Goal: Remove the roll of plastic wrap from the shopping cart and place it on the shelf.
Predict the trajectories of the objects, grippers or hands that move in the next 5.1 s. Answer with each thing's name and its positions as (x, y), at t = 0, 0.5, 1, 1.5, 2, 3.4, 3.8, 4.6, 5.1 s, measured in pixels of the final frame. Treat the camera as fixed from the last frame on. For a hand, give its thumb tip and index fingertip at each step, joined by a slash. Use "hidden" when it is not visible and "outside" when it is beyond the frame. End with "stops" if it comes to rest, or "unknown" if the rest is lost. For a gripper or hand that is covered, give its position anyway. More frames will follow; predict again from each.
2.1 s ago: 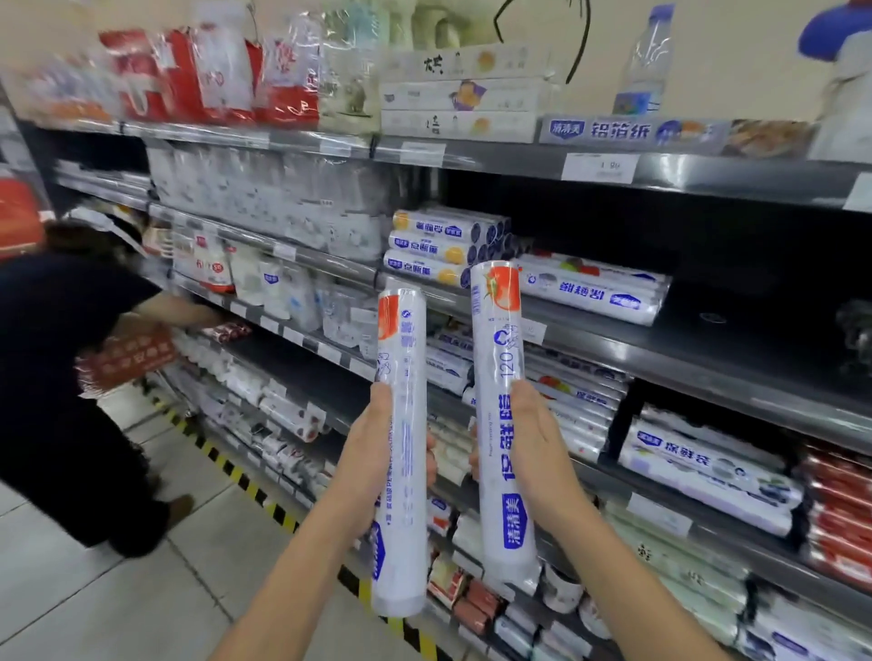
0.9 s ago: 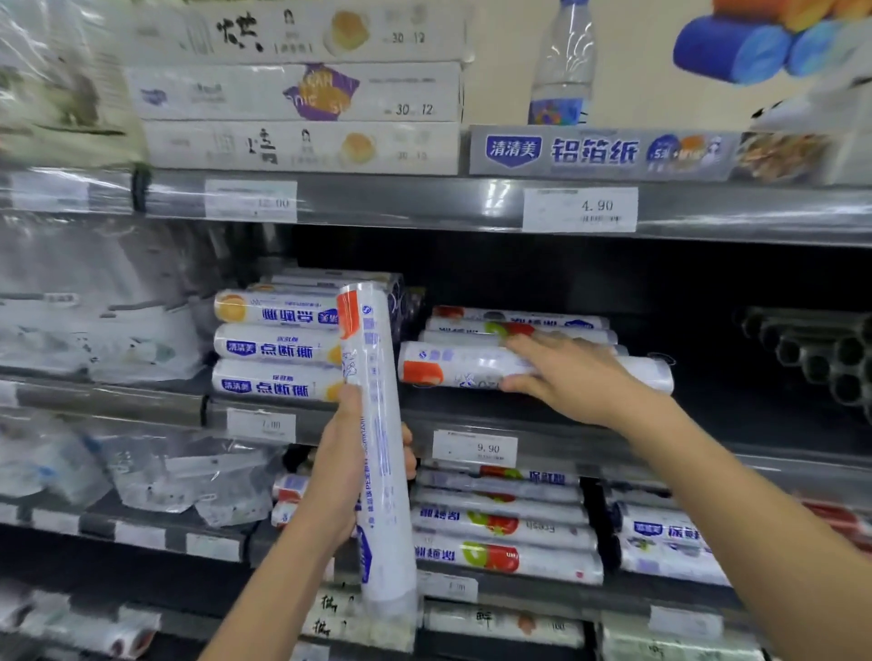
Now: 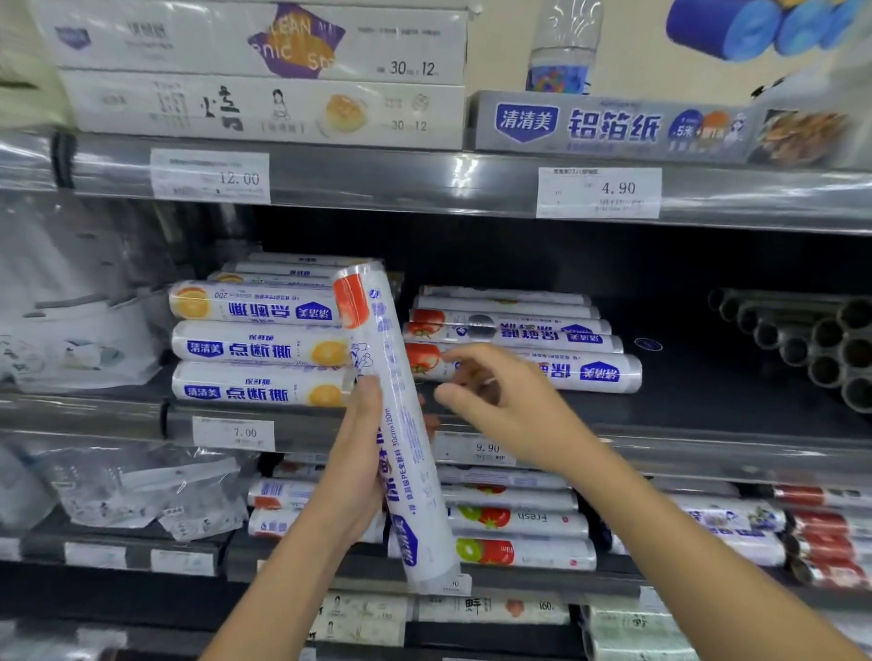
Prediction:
white plastic wrap roll with tomato end: (396, 429) (456, 382) (525, 380) (515, 375) (517, 372) hidden hidden hidden hidden
left hand: (374, 370)/(405, 376) (432, 368)/(444, 350) (452, 451)/(441, 408) (454, 447)/(441, 408) (447, 440)/(439, 407) outside outside outside outside
right hand: (439, 393)/(438, 359) (445, 390)/(448, 341) (504, 391)/(499, 347) (499, 384)/(498, 339) (515, 389)/(515, 382) outside outside outside outside

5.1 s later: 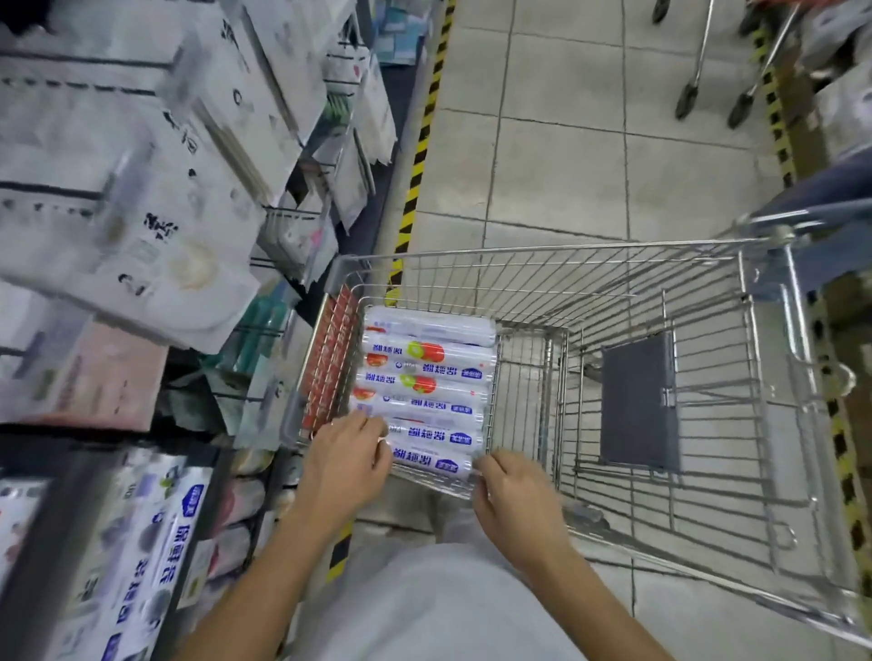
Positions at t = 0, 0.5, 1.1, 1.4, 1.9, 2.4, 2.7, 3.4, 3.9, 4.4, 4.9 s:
plastic wrap roll with tomato and kiwi print: (426, 353) (426, 353) (413, 358) (402, 375) (378, 359) (351, 363) (342, 356) (323, 377) (275, 608) outside hidden
white plastic wrap roll with tomato end: (431, 326) (431, 326) (431, 326) (431, 326) (431, 326) (430, 326) (421, 337) (418, 326) (356, 436) outside hidden
left hand: (378, 447)/(378, 444) (377, 412)/(377, 410) (371, 397)/(374, 391) (400, 405)/(396, 359) (395, 373)/(379, 367) (373, 359)/(362, 360) (369, 336)/(354, 350) (354, 362)/(340, 357) (301, 560)/(278, 568) outside unknown
right hand: (481, 483)/(482, 482) (454, 369)/(454, 352) (442, 377)/(443, 352) (438, 392)/(431, 373) (478, 300)/(482, 310) (437, 343)/(435, 317) (424, 352)/(424, 334) (415, 326)/(407, 303) (355, 437)/(330, 421) outside unknown

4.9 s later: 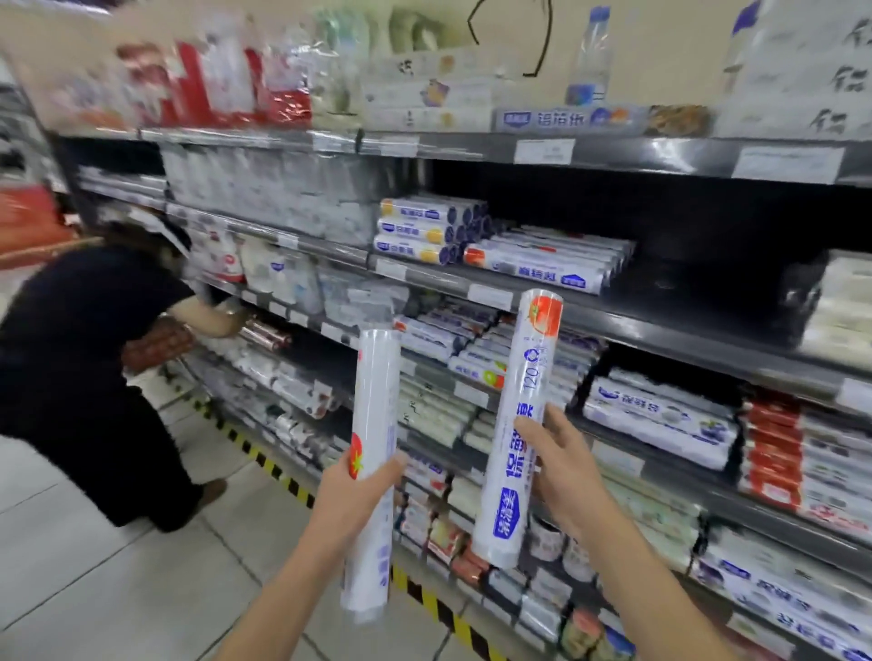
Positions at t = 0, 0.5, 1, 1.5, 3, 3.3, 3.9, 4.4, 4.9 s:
plastic wrap roll with tomato and kiwi print: (372, 470) (315, 395) (386, 329) (421, 298) (448, 297) (464, 283) (502, 263) (520, 270) (525, 275)
white plastic wrap roll with tomato end: (518, 428) (428, 356) (466, 302) (520, 255) stops
left hand: (411, 459)/(393, 453) (342, 373)/(330, 373) (406, 311)/(399, 311) (432, 286)/(428, 288) (435, 273)/(451, 285) (456, 270)/(465, 275) (461, 275)/(465, 269) (457, 289)/(462, 271) (453, 286)/(462, 271)
right hand: (515, 422)/(515, 404) (420, 347)/(424, 335) (457, 281)/(461, 281) (493, 254)/(509, 233) (476, 264)/(490, 243) (444, 278)/(457, 241) (492, 269)/(498, 241) (513, 271)/(509, 250) (499, 277)/(515, 252)

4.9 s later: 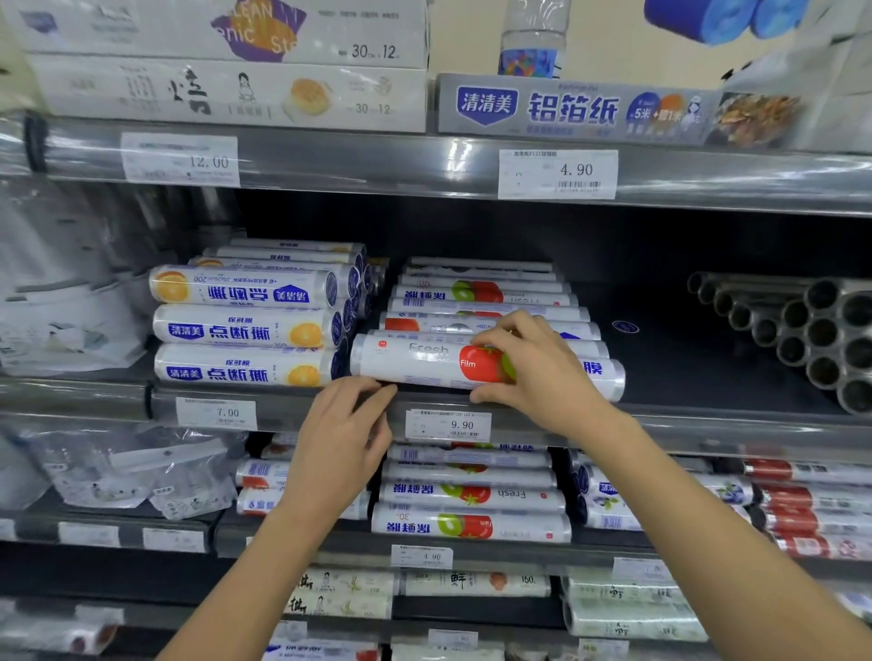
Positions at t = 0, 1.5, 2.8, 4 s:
left hand: (374, 419)/(384, 388) (435, 618)/(441, 612) outside outside
right hand: (468, 394)/(474, 338) outside outside outside

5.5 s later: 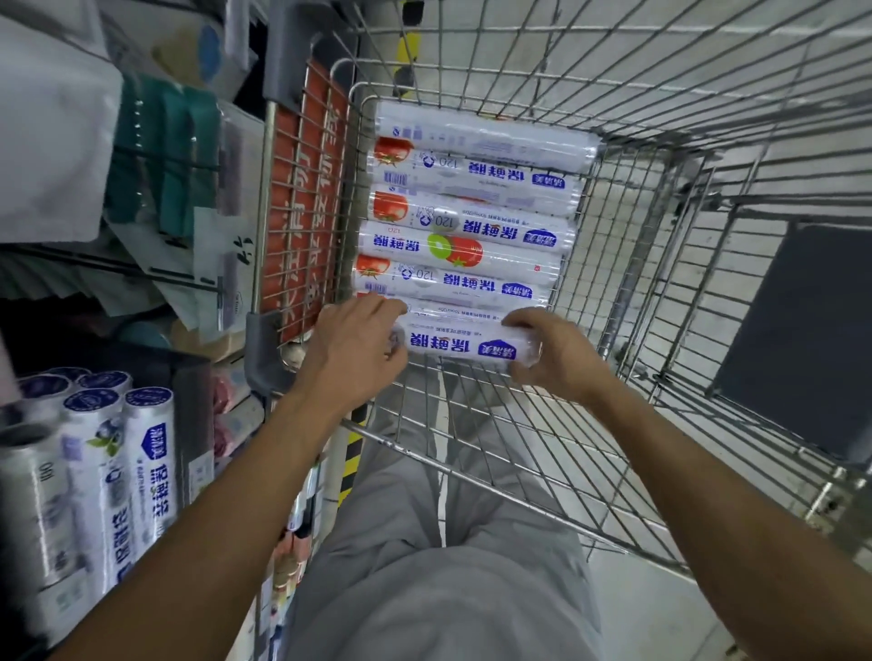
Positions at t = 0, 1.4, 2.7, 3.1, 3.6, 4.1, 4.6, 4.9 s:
white plastic wrap roll with tomato end: (450, 333) (340, 262) outside outside outside outside outside outside
white plastic wrap roll with tomato end: hidden (454, 334) hidden hidden outside outside outside outside
left hand: (402, 341)/(400, 310) (378, 264)/(375, 258) outside outside outside outside outside outside
right hand: (509, 370)/(507, 326) (466, 356)/(475, 314) outside unknown

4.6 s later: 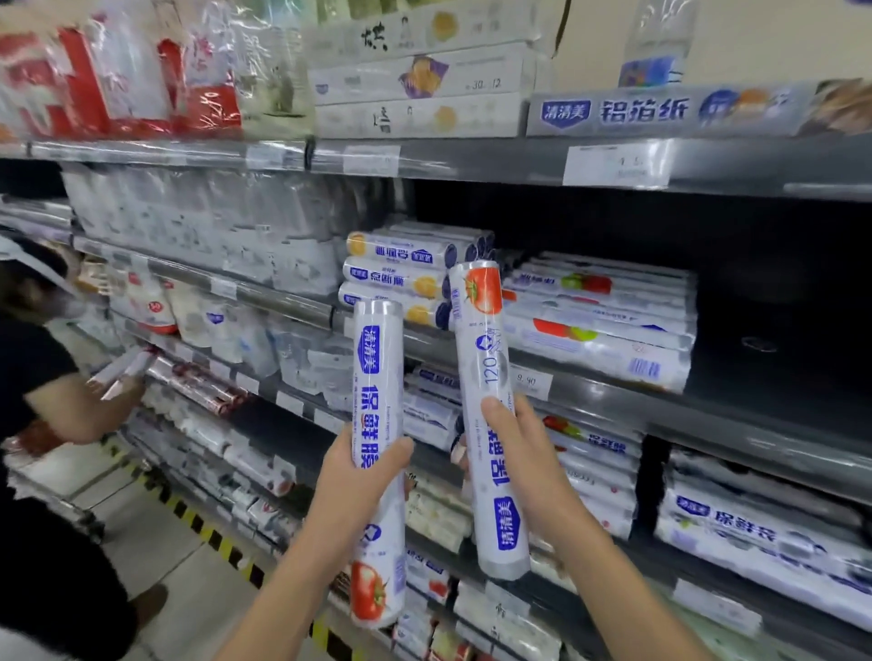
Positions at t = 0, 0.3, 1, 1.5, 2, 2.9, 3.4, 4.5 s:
white plastic wrap roll with tomato end: (377, 462) (412, 396) (420, 324) (427, 328) (432, 327) (508, 264) (578, 272) (531, 276)
white plastic wrap roll with tomato end: (489, 418) (498, 377) (529, 286) (596, 266) (587, 273) stops
left hand: (415, 440)/(396, 429) (440, 383)/(428, 374) (437, 316)/(448, 332) (443, 318)/(451, 327) (435, 303)/(451, 327) (486, 322)/(491, 303) (505, 337)/(510, 310) (478, 418)/(497, 414)
right hand: (482, 402)/(477, 396) (493, 359)/(490, 365) (518, 299)/(556, 283) (571, 271)/(589, 248) (563, 274)/(585, 244) (522, 295)/(533, 267) (579, 289)/(587, 256) (556, 461)/(574, 469)

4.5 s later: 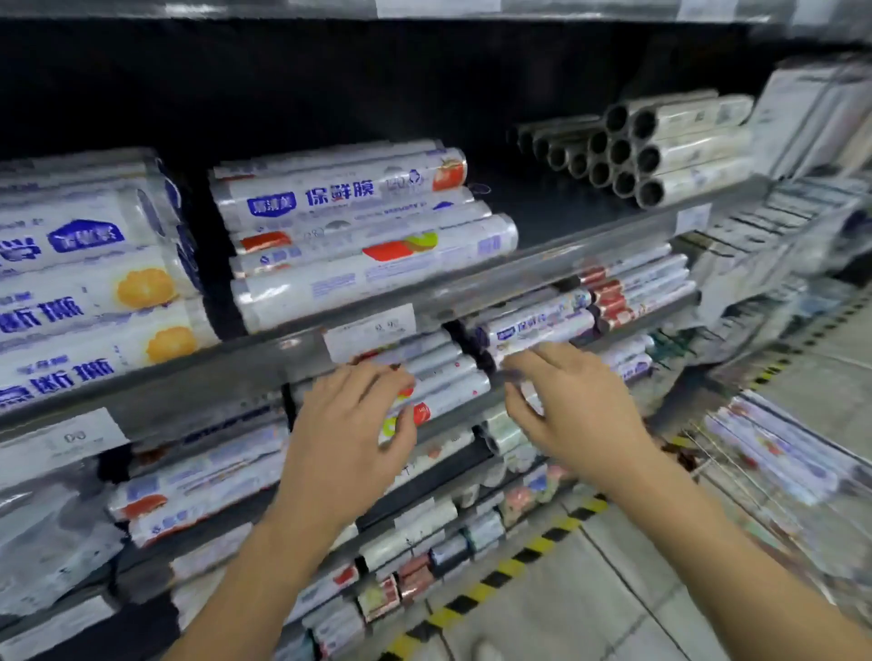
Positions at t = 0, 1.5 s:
left hand: (405, 405)/(408, 384) (750, 540)/(735, 546)
right hand: (513, 378)/(512, 372) outside/(871, 559)

